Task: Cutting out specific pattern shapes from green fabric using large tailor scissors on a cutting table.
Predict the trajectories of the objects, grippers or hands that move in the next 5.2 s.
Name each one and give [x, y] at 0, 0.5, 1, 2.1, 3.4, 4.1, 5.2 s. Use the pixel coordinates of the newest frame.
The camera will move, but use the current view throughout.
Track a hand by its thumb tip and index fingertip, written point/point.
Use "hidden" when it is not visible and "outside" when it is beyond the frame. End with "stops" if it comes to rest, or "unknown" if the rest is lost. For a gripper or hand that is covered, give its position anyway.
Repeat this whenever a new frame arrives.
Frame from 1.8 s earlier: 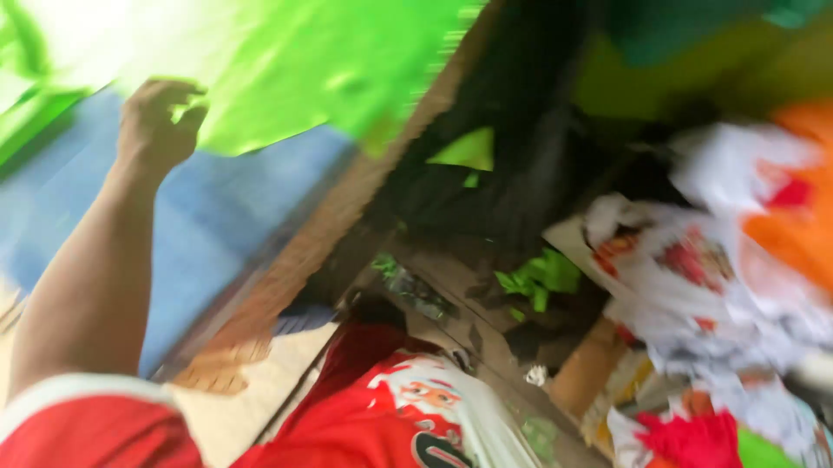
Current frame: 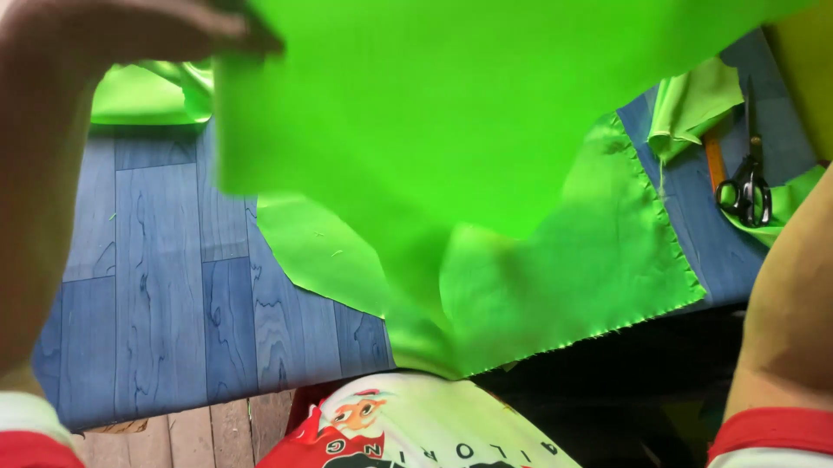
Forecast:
green cut fabric pattern piece with neckline and armholes: [436, 110] outside [543, 178] [453, 150] [485, 181] [484, 190] [498, 182]
left hand: [262, 45]/[271, 48] [299, 37]/[290, 42] [356, 95]/[362, 99] [393, 298]/[403, 266] [414, 189]/[425, 163] [565, 139]/[561, 122] [457, 293]/[466, 247]

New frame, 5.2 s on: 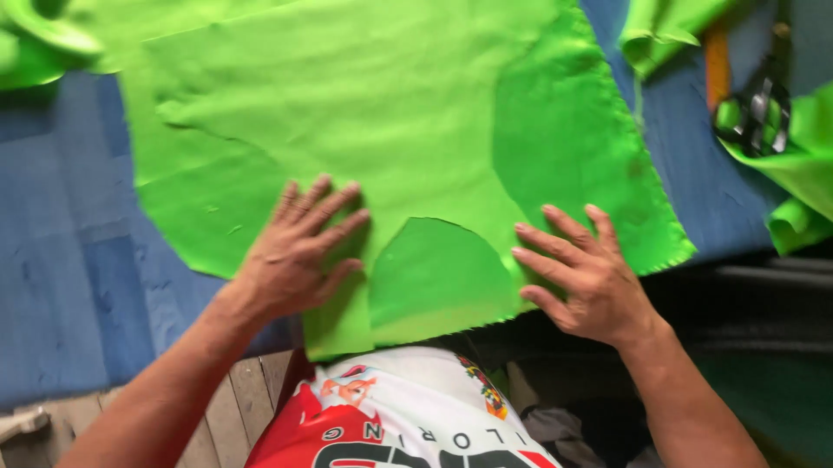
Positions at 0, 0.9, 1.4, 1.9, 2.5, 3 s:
green cut fabric pattern piece with neckline and armholes: [391, 130] [348, 135] [373, 107] [379, 109] stops
large green satin fabric sheet: [338, 26] [341, 47] outside [521, 126] stops
left hand: [361, 266]/[369, 213] [141, 41]/[130, 46] outside unknown
right hand: [522, 291]/[516, 255] [570, 199]/[574, 163] [540, 113]/[553, 83] [518, 186]/[534, 152] [542, 257]/[553, 225] [501, 279]/[513, 240]

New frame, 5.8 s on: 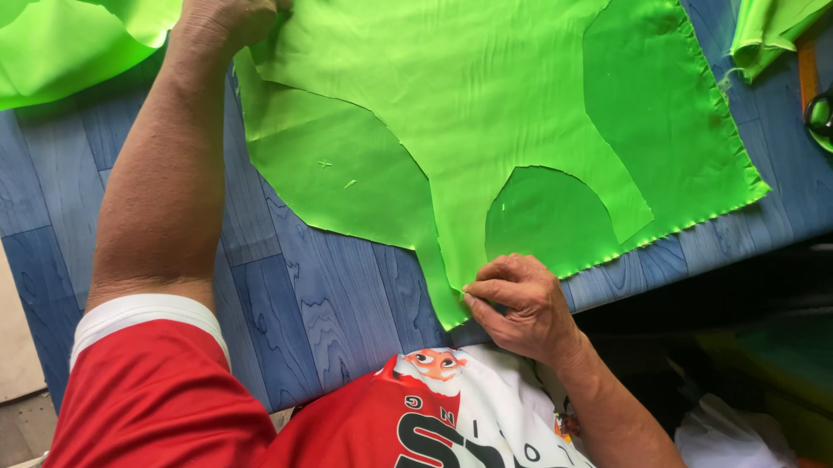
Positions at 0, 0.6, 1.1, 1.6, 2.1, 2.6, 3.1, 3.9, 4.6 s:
green cut fabric pattern piece with neckline and armholes: [475, 78] [493, 98] [482, 122] [483, 102] [483, 102] [483, 102] [483, 102] [475, 65] [475, 80]
right hand: [466, 293]/[468, 301] [480, 303]/[479, 296] [502, 320]/[500, 306] [609, 284]/[626, 255] [615, 283]/[627, 256] [621, 276]/[638, 244] [578, 299]/[592, 257] [469, 316]/[472, 290] [472, 319]/[473, 293]

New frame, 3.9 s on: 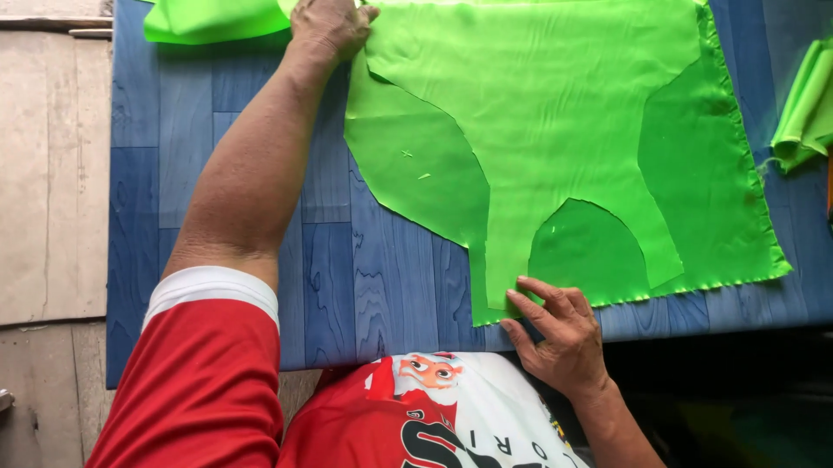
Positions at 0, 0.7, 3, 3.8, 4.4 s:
green cut fabric pattern piece with neckline and armholes: [547, 104] [546, 115] [551, 147] stops
large green satin fabric sheet: [703, 162] [703, 162] [703, 162] [415, 184] [416, 187]
large black tailor scissors: outside outside [806, 342] [514, 459] [497, 415]
left hand: [380, 11]/[356, 31] [371, 13]/[362, 12] [423, 173]/[419, 157] [478, 330]/[471, 317] [480, 309]/[476, 313]
right hand: [502, 319]/[511, 295] [507, 320]/[513, 297] [775, 461]/outside outside outside

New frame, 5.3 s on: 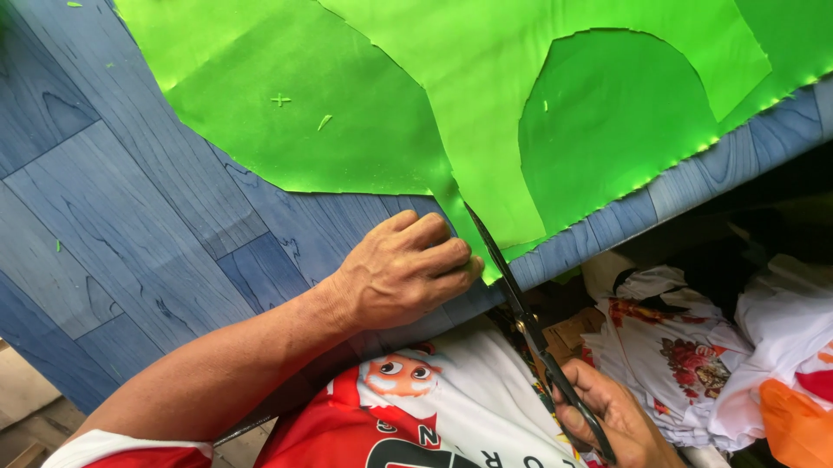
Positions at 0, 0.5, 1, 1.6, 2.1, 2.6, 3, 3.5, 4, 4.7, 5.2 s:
large green satin fabric sheet: [325, 110] [321, 104] [321, 103] [314, 101] [316, 101] [316, 101] [313, 98] [308, 95] [301, 91] [300, 93] [313, 83]
large black tailor scissors: [527, 331] [509, 307] [502, 294] [494, 275] [488, 252] [488, 249] [494, 236] [500, 230] [528, 204] [515, 176] [519, 165]
left hand: [474, 260]/[473, 265] [472, 258]/[468, 264] [468, 258]/[459, 271] [461, 264]/[461, 273] [459, 267]/[461, 274] [460, 270]/[458, 277] [461, 266]/[450, 277] [470, 272]/[458, 261] [437, 202]/[421, 151] [429, 194]/[417, 148] [430, 200]/[419, 152]
right hand: [556, 407]/[560, 405] [539, 384]/[535, 383] [531, 376]/[519, 376] [516, 351]/[511, 356] [517, 329]/[502, 338] [518, 327]/[507, 336] [539, 310]/[517, 325] [552, 301]/[528, 317] [585, 272]/[577, 284] [567, 243]/[579, 260] unknown

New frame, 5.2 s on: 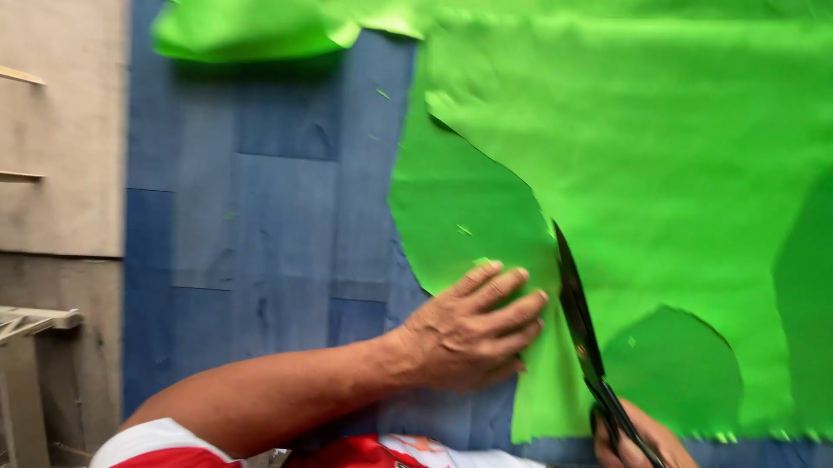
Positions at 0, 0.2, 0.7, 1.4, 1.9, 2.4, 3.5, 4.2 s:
large green satin fabric sheet: [469, 208] [468, 212] [466, 212] [462, 213] [461, 213] [462, 217] [459, 222] [457, 223]
large black tailor scissors: [588, 368] [590, 365] [592, 352] [584, 324] [585, 315] [607, 293] [611, 243] [578, 223]
left hand: [523, 363]/[537, 325] [523, 364]/[539, 325] [520, 361]/[538, 326] [518, 359]/[534, 325] [518, 360]/[532, 326] [516, 360]/[529, 326] [513, 347]/[522, 328] [510, 343]/[518, 330]

